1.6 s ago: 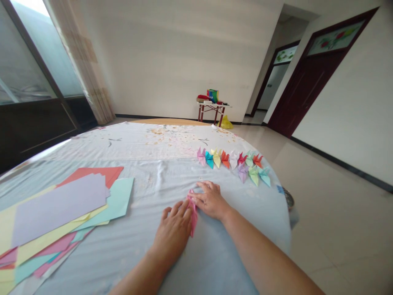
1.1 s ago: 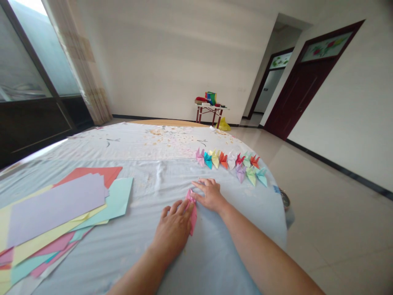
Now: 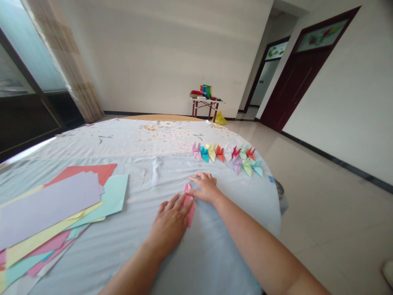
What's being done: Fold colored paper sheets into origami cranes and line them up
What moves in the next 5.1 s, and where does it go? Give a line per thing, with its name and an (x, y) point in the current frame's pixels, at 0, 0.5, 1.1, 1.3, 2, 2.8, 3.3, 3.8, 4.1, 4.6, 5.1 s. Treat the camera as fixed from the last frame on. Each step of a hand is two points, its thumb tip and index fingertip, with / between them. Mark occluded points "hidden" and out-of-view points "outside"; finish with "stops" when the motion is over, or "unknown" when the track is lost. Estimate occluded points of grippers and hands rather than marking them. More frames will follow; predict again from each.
pink folded origami paper: (190, 204) (189, 205) (190, 204) (188, 206) (185, 196) (182, 194) stops
left hand: (185, 216)/(194, 201) (186, 230)/(197, 211) (189, 204)/(188, 201) (186, 198)/(185, 198) (186, 190)/(177, 182) (182, 188)/(185, 190) (183, 189)/(183, 186) (187, 190)/(187, 188) (187, 190)/(188, 190) (186, 190)/(188, 189) (184, 189)/(180, 182)
right hand: (186, 193)/(189, 178) (186, 193)/(189, 179) (186, 192)/(188, 181) (190, 185)/(191, 179) (188, 187)/(189, 192) (187, 197)/(183, 191) (187, 188)/(188, 190) (189, 188)/(188, 188) (189, 186)/(189, 188) (188, 187)/(187, 188) (187, 188)/(188, 183)

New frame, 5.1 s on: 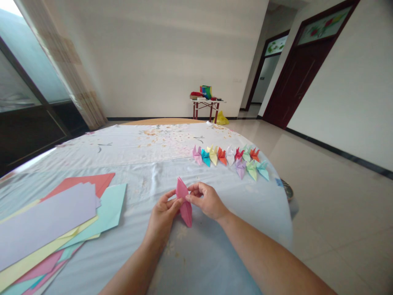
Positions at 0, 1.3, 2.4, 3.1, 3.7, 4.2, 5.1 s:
pink folded origami paper: (184, 203) (185, 206) (192, 214) (186, 203) (180, 203) (181, 203) (182, 196)
left hand: (184, 199)/(179, 191) (183, 199)/(185, 198) unknown
right hand: (187, 198)/(188, 191) (187, 198)/(189, 198) (191, 192)/(187, 199) (189, 197)/(188, 199) (192, 202)/(180, 194) (190, 205)/(180, 199) (187, 204)/(185, 201)

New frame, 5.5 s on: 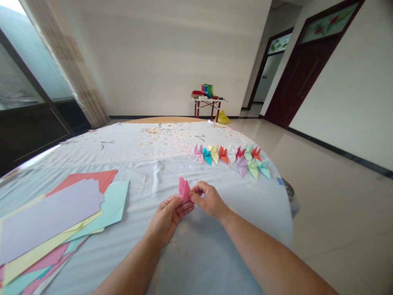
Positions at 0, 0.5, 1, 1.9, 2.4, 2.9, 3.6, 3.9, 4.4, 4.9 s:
pink folded origami paper: (185, 191) (185, 188) (184, 188) (182, 188) (184, 191) (189, 194) stops
left hand: (184, 197)/(188, 197) (187, 197)/(191, 196) (186, 196)/(190, 196) (184, 197)/(186, 195) (190, 199)/(190, 199) (195, 203)/(194, 205) (197, 204)/(195, 206) (199, 206)/(196, 206) (196, 202)/(195, 205) (197, 202)/(196, 205)
right hand: (191, 195)/(192, 196) (191, 191)/(190, 195) (190, 193)/(189, 187) (189, 193)/(190, 195) (190, 194)/(190, 194) (194, 190)/(190, 187) (194, 192)/(192, 193) stops

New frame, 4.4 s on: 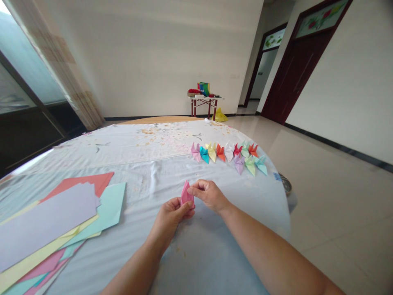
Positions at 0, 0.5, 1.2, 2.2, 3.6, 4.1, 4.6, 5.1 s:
pink folded origami paper: (187, 197) (188, 197) (187, 197) (192, 202) (190, 201) (190, 200) (192, 204) (188, 198)
left hand: (194, 201)/(193, 205) (194, 202)/(194, 205) (196, 205)/(194, 205) (200, 208)/(195, 213) (198, 206)/(194, 209) (196, 203)/(195, 209) (199, 207)/(194, 214) (193, 203)/(193, 208)
right hand: (189, 190)/(189, 192) (190, 196)/(190, 195) (189, 197)/(190, 196) (200, 180)/(200, 181) (188, 194)/(190, 196) (188, 193)/(189, 197) (191, 188)/(194, 192) (192, 190)/(190, 193)

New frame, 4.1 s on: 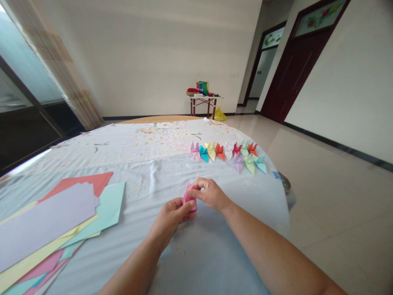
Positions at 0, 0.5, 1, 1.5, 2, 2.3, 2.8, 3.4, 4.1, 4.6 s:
pink folded origami paper: (190, 199) (192, 203) (188, 197) (189, 199) (187, 197) (188, 197) (186, 192) (179, 187) (184, 186) (178, 190)
left hand: (196, 202)/(195, 208) (198, 206)/(194, 212) (193, 202)/(193, 207) (196, 205)/(194, 209) (195, 201)/(191, 206) (189, 197)/(191, 199) (188, 198)/(189, 195) (181, 194)/(184, 191) (184, 195)/(188, 192) (184, 195)/(187, 191)
right hand: (187, 192)/(189, 196) (191, 187)/(193, 191) (191, 189)/(190, 192) (190, 191)/(190, 193) (189, 194)/(188, 193) (188, 193)/(189, 194) (188, 193)/(187, 190) (187, 193)/(187, 186) (189, 187)/(190, 184) (186, 196)/(184, 189)

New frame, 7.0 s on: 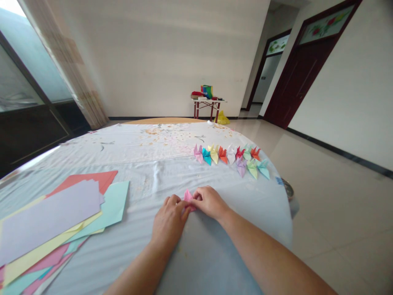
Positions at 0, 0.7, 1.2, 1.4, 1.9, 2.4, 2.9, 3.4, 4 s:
pink folded origami paper: (189, 201) (188, 202) (190, 202) (189, 202) (189, 202) (189, 201) (189, 200) (189, 200) (189, 193)
left hand: (190, 208)/(192, 208) (193, 216)/(193, 206) (193, 218)/(195, 208) (193, 218)/(194, 208) (193, 220)/(194, 205) (195, 222)/(194, 206) (196, 224)/(192, 208) (194, 215)/(193, 210) (187, 200)/(179, 188)
right hand: (190, 202)/(193, 202) (188, 196)/(193, 199) (185, 198)/(192, 196) (182, 193)/(189, 191) (185, 198)/(194, 193) (189, 198)/(197, 194) (192, 208)/(200, 200) (189, 201)/(194, 198) (192, 189)/(193, 191)

